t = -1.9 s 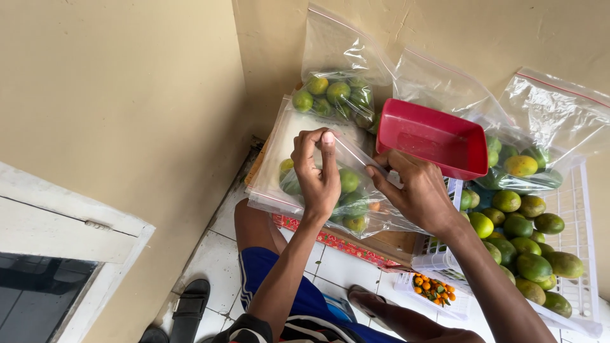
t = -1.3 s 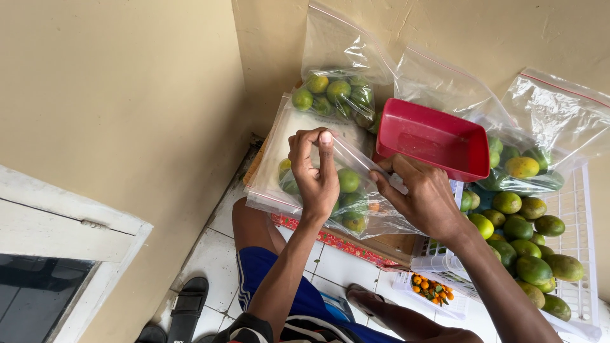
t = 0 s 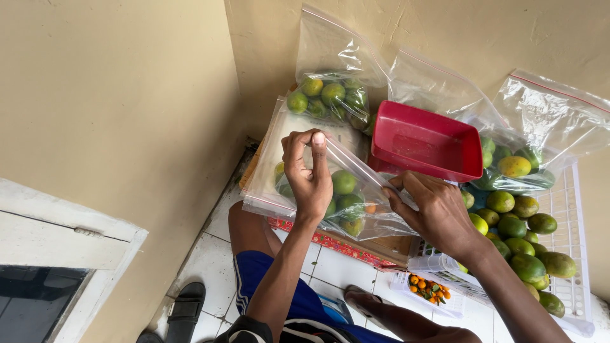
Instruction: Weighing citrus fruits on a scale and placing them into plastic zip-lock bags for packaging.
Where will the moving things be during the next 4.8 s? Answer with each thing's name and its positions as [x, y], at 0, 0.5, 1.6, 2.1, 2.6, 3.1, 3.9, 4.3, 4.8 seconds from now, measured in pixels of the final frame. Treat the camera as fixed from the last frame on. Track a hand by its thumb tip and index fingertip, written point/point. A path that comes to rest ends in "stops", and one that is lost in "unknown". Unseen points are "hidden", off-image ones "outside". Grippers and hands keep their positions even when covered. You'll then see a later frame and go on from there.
left hand: [319, 136]/[327, 139] [319, 136]/[327, 139] [316, 133]/[324, 138] [316, 132]/[324, 137] [315, 133]/[324, 137] [313, 132]/[322, 137] [310, 131]/[320, 137] stops
right hand: [391, 192]/[394, 193] [398, 198]/[402, 199] [410, 211]/[417, 212] [415, 216]/[422, 217] [422, 222]/[433, 225] [431, 230]/[442, 232] [439, 238]/[448, 239] [441, 241]/[451, 244] [448, 246]/[455, 247]

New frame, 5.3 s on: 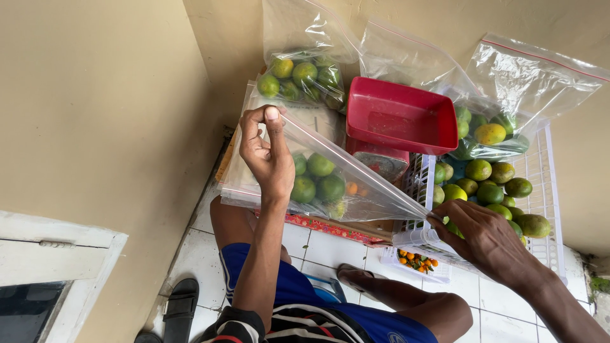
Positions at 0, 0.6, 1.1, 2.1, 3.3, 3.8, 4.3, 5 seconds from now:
clear zip-lock bag filled with green citrus: [324, 177] [324, 176] [324, 178] [323, 179] [319, 179] [318, 179] [317, 180] [300, 165]
left hand: [271, 114]/[281, 119] [270, 114]/[281, 123] [274, 113]/[285, 117] [277, 113]/[286, 113] [272, 112]/[282, 114] [267, 112]/[277, 114] [266, 121]/[277, 125] [224, 101]/[237, 103]
right hand: [432, 223]/[439, 219] [434, 225]/[443, 222] [428, 230]/[431, 222] [401, 197]/[399, 193] [385, 211]/[389, 205] [386, 222]/[382, 213] [413, 226]/[414, 191] [349, 150]/[353, 151]

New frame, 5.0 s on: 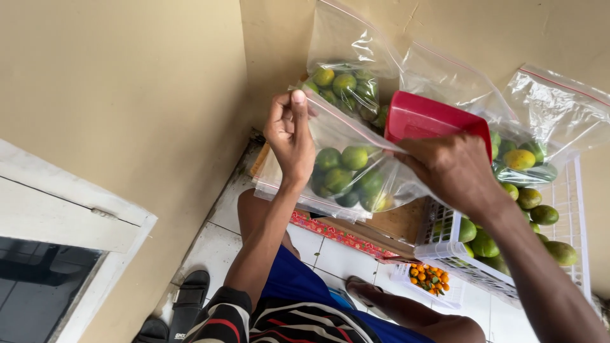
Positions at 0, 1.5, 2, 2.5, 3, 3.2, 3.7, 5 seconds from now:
clear zip-lock bag filled with green citrus: [353, 162] [331, 75] [339, 74] [342, 78] [351, 79] [351, 80] [350, 79] [355, 86]
left hand: [297, 97]/[306, 100] [304, 120]/[307, 93] [312, 107]/[311, 89] [313, 101]/[305, 85] [328, 112]/[314, 81] [333, 114]/[309, 71] [330, 130]/[315, 81] [316, 189]/[314, 188]
right hand: [398, 153]/[399, 155] [371, 6]/[386, 16] [373, 13]/[396, 17] [381, 22]/[406, 19] [397, 32]/[419, 28] [404, 34]/[413, 34] [385, 51]/[391, 25] [355, 210]/[347, 226]

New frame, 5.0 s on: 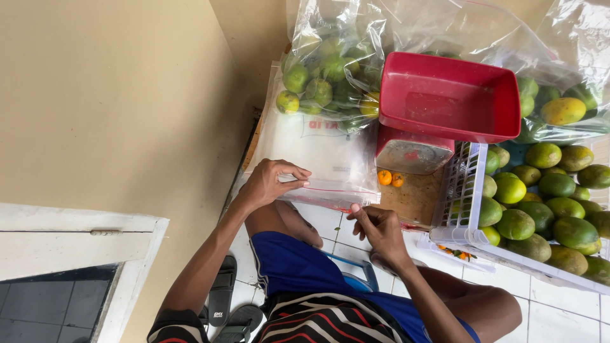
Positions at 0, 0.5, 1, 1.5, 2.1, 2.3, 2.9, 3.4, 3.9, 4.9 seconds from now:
empty clear zip-lock bag: [319, 152] [320, 150] [320, 152] [320, 153] [319, 153] [319, 153] [319, 152] [319, 153] [319, 153] [336, 243]
left hand: [306, 186]/[304, 185] [319, 169]/[319, 160] [332, 107]/[362, 112] [321, 99]/[368, 108] [328, 102]/[365, 108] [334, 118]/[363, 110] [346, 132]/[365, 109] stops
right hand: [353, 205]/[346, 222] [360, 168]/[354, 181] [344, 176]/[335, 170] [346, 182]/[329, 180] [345, 184]/[327, 184] [344, 184]/[327, 183] [343, 184]/[326, 185] [344, 188]/[327, 188] [344, 190]/[327, 191] [360, 287]/[333, 293]

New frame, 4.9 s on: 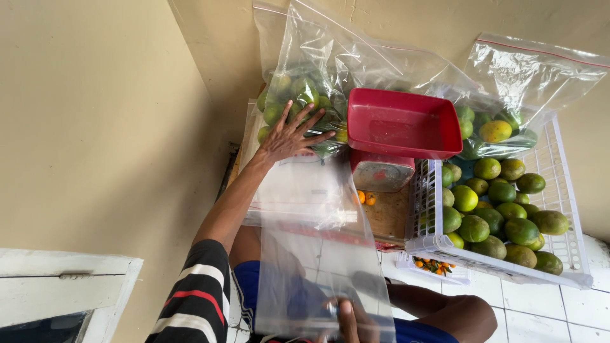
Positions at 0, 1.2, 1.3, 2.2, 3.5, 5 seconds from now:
empty clear zip-lock bag: [319, 262] [312, 260] [304, 268] [273, 131] [295, 166] [292, 129]
left hand: [318, 156]/[335, 134] [308, 258]/[353, 185] [314, 280]/[362, 221] [215, 139]/[190, 118] [318, 198]/[317, 173] [274, 104]/[260, 77]
right hand: [345, 298]/[321, 310] [386, 328]/[367, 297] [377, 294]/[368, 279] [312, 58]/[328, 55] [343, 227]/[344, 216] [322, 120]/[347, 108]

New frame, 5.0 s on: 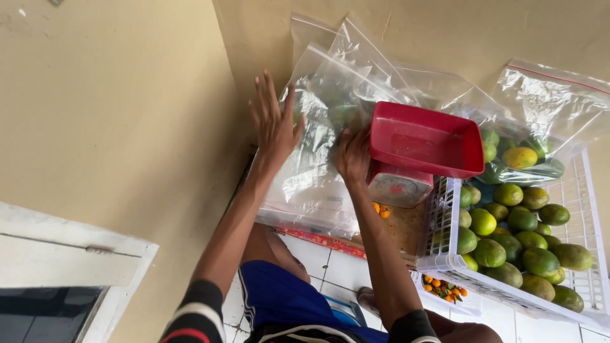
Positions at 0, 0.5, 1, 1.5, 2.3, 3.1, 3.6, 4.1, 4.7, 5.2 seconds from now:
empty clear zip-lock bag: [316, 138] [317, 157] stops
yellow-green citrus fruit: [481, 222] [481, 222] [481, 222] [487, 223] [560, 246] [561, 243] [580, 258] [585, 246] [574, 246] [563, 250]
green citrus fruit: hidden hidden hidden hidden [528, 224] [511, 210] [526, 209] [526, 215] [527, 224] [517, 211]
left hand: [302, 114]/[293, 87] [336, 165]/[336, 139] [345, 182]/[343, 156] [420, 242]/[424, 236] [552, 239]/[518, 221] [527, 204]/[516, 202] [542, 228]/[541, 196] [537, 213]/[529, 206] [534, 239]/[544, 210] [523, 207]/[522, 201]
right hand: [346, 133]/[372, 123] [329, 218]/[333, 194] [537, 246]/[550, 239] [476, 229]/[487, 210] [568, 241]/[578, 243] [548, 237]/[579, 243] outside/[562, 244] [582, 247]/[605, 246] [559, 242]/[592, 243] [589, 257]/[551, 251]

